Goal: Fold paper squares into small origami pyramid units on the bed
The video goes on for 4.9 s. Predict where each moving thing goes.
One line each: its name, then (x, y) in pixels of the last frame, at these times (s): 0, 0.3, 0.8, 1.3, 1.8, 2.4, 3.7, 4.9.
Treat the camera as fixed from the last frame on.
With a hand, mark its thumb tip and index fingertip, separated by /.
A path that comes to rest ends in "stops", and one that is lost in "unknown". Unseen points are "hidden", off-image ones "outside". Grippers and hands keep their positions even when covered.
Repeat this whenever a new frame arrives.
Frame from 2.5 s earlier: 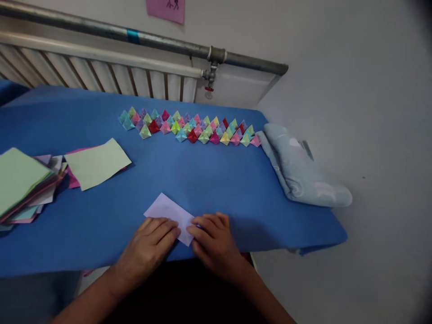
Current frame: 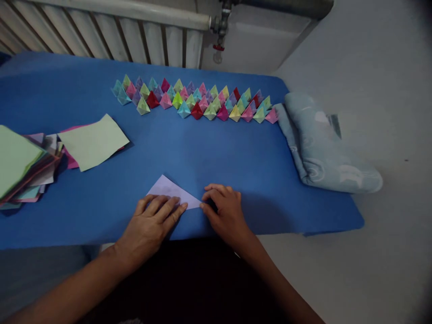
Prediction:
lavender origami paper: (171, 193) (170, 195) (169, 198) (176, 207) (185, 203) (187, 200) (185, 191) (186, 190)
left hand: (168, 215)/(189, 204) (156, 224)/(175, 211) (170, 218)/(174, 209) (162, 205)/(165, 202) (173, 204)/(181, 202) (178, 212)/(183, 204) (180, 205)/(181, 204) (175, 201)/(187, 193)
right hand: (204, 201)/(202, 202) (200, 205)/(199, 202) (192, 212)/(192, 211) (178, 198)/(174, 178) (186, 190)/(178, 175) (204, 200)/(198, 199) (209, 202)/(205, 203) (211, 200)/(211, 200)

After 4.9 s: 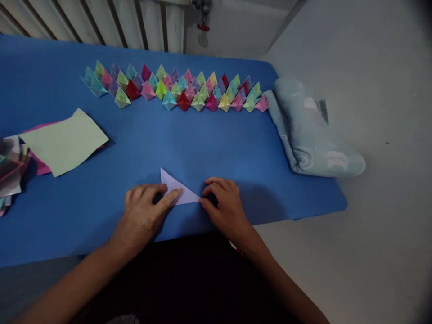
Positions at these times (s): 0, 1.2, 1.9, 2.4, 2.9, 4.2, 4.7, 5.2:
lavender origami paper: (176, 189) (164, 198) (149, 227) (157, 263) (167, 263) (158, 236) (151, 250) (148, 261)
left hand: (165, 201)/(177, 192) (145, 215)/(153, 199) (140, 244)/(143, 235) (145, 261)/(143, 261) (149, 264)/(146, 263) (148, 233)/(150, 216) (132, 256)/(142, 233) (147, 260)/(145, 210)
right hand: (203, 197)/(203, 197) (183, 202)/(182, 206) (170, 237)/(173, 243) (156, 259)/(157, 240) (159, 268)/(149, 241) (171, 224)/(156, 218) (174, 230)/(155, 234) (151, 241)/(152, 231)

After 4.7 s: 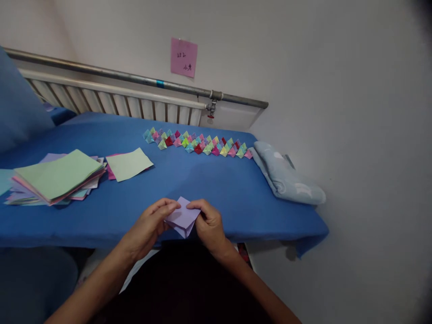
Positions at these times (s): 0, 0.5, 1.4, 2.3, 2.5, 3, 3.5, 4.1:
lavender origami paper: (183, 217) (179, 226) (187, 220) (186, 200) (190, 199) stops
left hand: (179, 208)/(179, 206) (183, 216)/(179, 198) (182, 211)/(177, 222) (180, 196)/(175, 206) (179, 197)/(176, 207) (181, 198)/(185, 199) (183, 208)/(187, 204) (183, 206)/(186, 203)
right hand: (195, 211)/(185, 210) (185, 210)/(183, 209) (191, 203)/(191, 210) (193, 197)/(195, 194) (196, 195)/(194, 193) (200, 196)/(195, 198) (197, 208)/(194, 202) (198, 205)/(195, 202)

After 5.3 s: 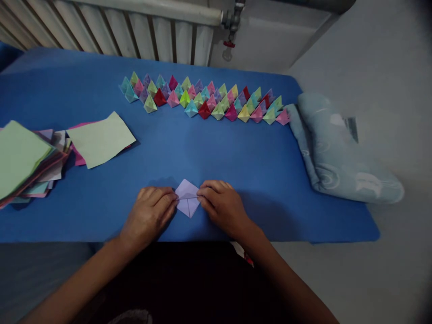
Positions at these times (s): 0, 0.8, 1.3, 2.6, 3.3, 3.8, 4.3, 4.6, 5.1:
left hand: (175, 201)/(178, 197) (175, 195)/(171, 196) (172, 194)/(176, 188) (161, 212)/(181, 200) (178, 206)/(184, 198) (175, 207)/(181, 200) (172, 202)/(177, 198) (172, 200)/(175, 198) (173, 196)/(171, 197)
right hand: (199, 196)/(195, 195) (200, 189)/(202, 195) (200, 189)/(204, 194) (200, 205)/(185, 201) (192, 210)/(186, 199) (189, 204)/(182, 200) (189, 199)/(183, 198) (188, 197)/(184, 196) (188, 194)/(188, 196)

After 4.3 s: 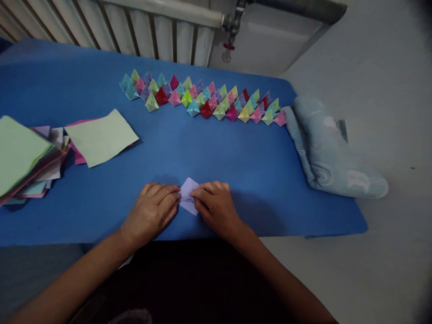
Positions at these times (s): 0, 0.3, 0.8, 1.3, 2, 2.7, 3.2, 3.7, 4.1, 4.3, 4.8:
lavender origami paper: (189, 196) (189, 195) (188, 195) (188, 195) (188, 194) (193, 196) (192, 197) (193, 188) (195, 186) (199, 189) (198, 188)
left hand: (178, 200)/(182, 196) (178, 199)/(180, 196) (179, 195)/(176, 195) (177, 194)/(175, 196) (176, 208)/(190, 198) (176, 206)/(192, 199) (186, 188)/(196, 181) (191, 191)/(185, 191) (196, 193)/(190, 195) (196, 199)/(189, 203) (194, 205)/(183, 210)
right hand: (194, 197)/(188, 196) (192, 196)/(188, 195) (192, 192)/(193, 195) (192, 192)/(188, 193) (192, 191)/(188, 189) (201, 183)/(195, 173) (218, 195)/(212, 186) (218, 195)/(213, 188) (194, 195)/(191, 188) (199, 190)/(193, 191) (199, 190)/(198, 195)

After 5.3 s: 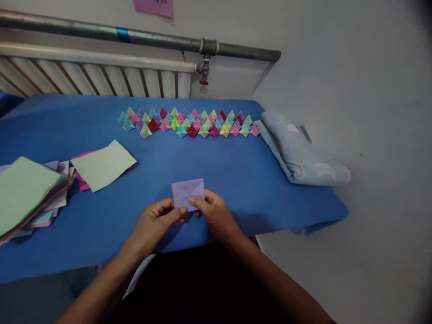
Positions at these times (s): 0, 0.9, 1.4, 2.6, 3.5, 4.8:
left hand: (188, 207)/(186, 215) (180, 191)/(183, 193) (179, 212)/(184, 203) (181, 198)/(175, 203) (181, 206)/(188, 201) (165, 219)/(178, 207)
right hand: (190, 197)/(190, 202) (190, 192)/(186, 194) (196, 210)/(189, 204) (196, 199)/(200, 204) (197, 198)/(198, 202) (185, 215)/(182, 198)

